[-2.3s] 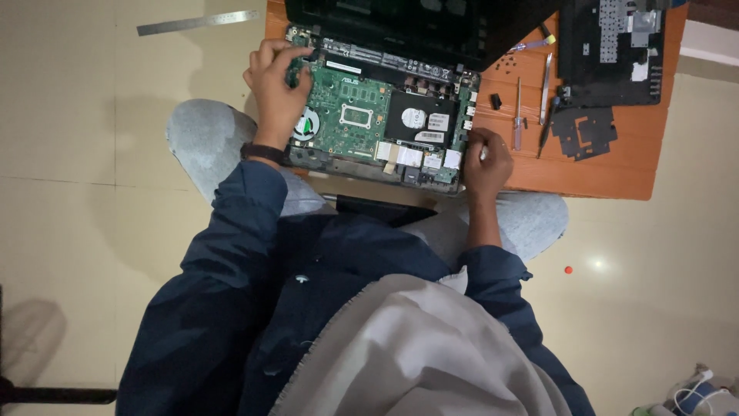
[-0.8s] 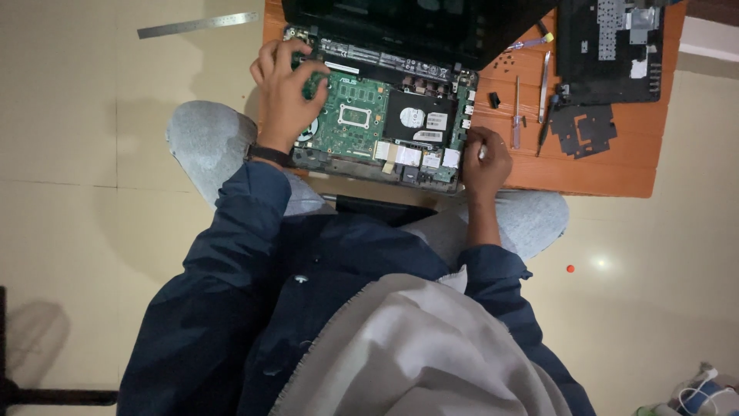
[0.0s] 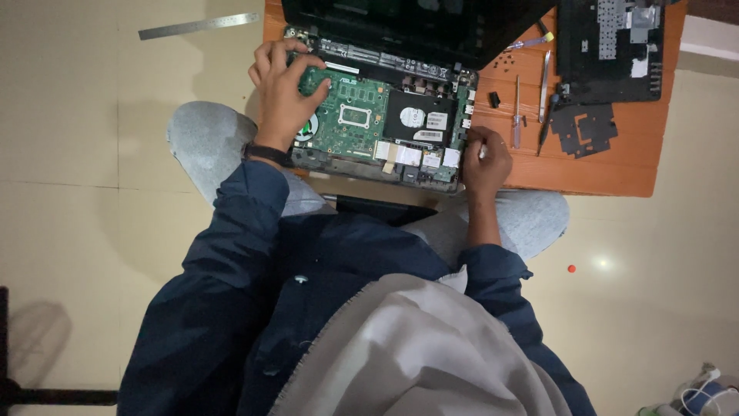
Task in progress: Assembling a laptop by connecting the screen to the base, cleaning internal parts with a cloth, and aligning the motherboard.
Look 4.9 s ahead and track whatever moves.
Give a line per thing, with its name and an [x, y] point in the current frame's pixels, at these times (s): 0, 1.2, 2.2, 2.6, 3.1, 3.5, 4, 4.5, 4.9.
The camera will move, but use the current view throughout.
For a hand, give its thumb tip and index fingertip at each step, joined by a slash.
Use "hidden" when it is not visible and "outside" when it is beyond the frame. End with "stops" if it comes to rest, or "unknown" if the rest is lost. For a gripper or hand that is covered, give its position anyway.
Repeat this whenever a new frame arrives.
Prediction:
left hand: [326, 86]/[322, 73] [293, 81]/[297, 41] [280, 66]/[273, 40] [281, 72]/[279, 47] [276, 77]/[273, 40] [277, 78]/[272, 39] [273, 79]/[275, 45] [268, 76]/[263, 47] [282, 76]/[274, 31]

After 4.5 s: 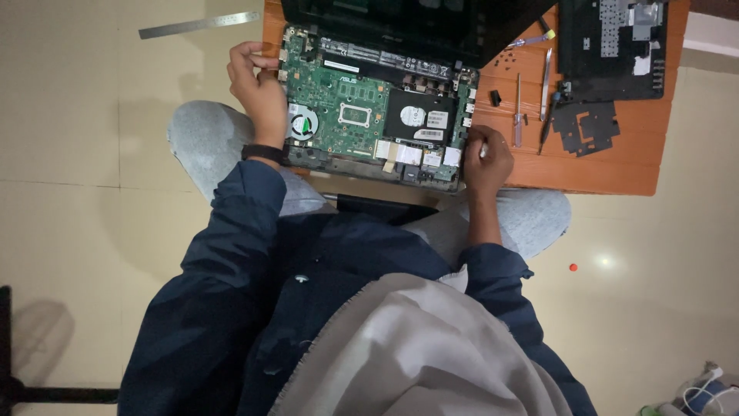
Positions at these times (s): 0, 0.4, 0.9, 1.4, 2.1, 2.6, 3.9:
left hand: [266, 75]/[261, 45] [281, 75]/[271, 29] [282, 76]/[272, 36] [282, 76]/[267, 33] [287, 75]/[272, 34] [289, 77]/[270, 34] [312, 74]/[313, 45]

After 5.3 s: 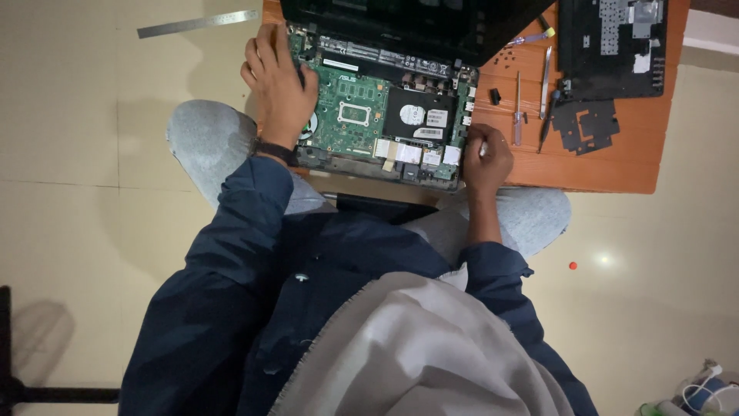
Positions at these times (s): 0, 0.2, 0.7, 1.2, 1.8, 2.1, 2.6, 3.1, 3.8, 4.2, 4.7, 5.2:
left hand: [305, 70]/[283, 25] [304, 70]/[281, 24] [304, 68]/[289, 26] [305, 69]/[290, 26] [304, 69]/[294, 26] stops

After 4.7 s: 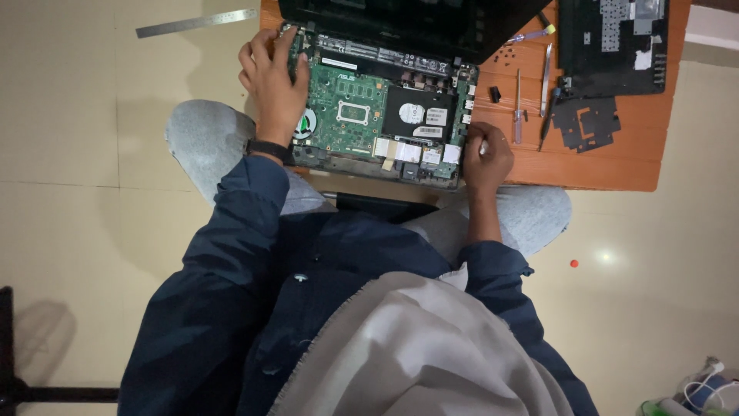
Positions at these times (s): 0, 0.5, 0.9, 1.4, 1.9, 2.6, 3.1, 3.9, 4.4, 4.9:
left hand: [302, 61]/[294, 30] [305, 61]/[294, 28] [292, 63]/[293, 41] [297, 69]/[307, 61] [299, 74]/[312, 64] [305, 80]/[322, 55] [309, 82]/[328, 67] [305, 79]/[320, 61] [305, 78]/[319, 67] [305, 80]/[320, 67]

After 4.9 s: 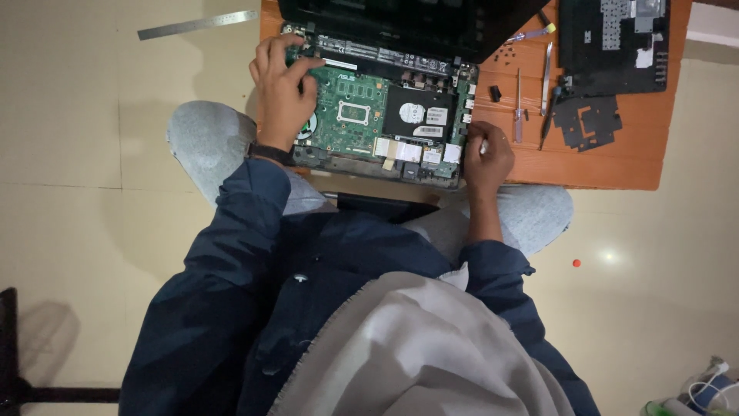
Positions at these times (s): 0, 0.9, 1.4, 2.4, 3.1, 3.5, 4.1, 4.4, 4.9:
left hand: [306, 81]/[321, 68] [403, 139]/[411, 120] [420, 120]/[437, 105] [413, 122]/[435, 86] [403, 121]/[435, 84] [420, 126]/[433, 104] [421, 128]/[430, 106] [419, 127]/[427, 99] [418, 128]/[434, 119]

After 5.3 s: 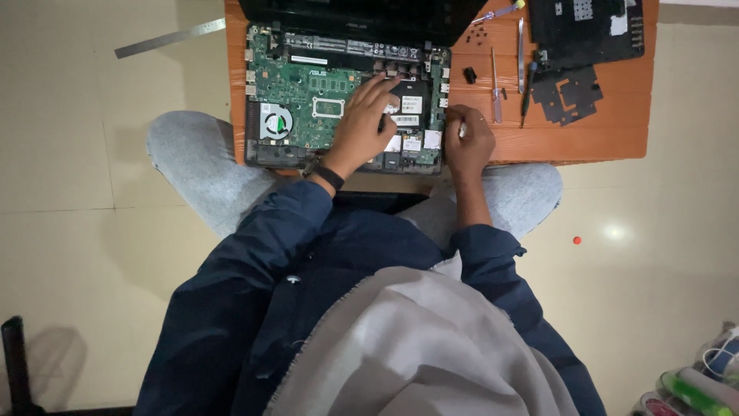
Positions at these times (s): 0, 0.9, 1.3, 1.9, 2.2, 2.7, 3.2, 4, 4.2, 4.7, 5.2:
left hand: [386, 118]/[393, 108] [392, 113]/[397, 105] [381, 115]/[399, 99] [365, 151]/[368, 129] [368, 148]/[367, 130] [367, 150]/[365, 131] [366, 151]/[364, 132] [364, 148]/[367, 131] [363, 148]/[366, 131] [359, 148]/[365, 129] [352, 140]/[361, 126]

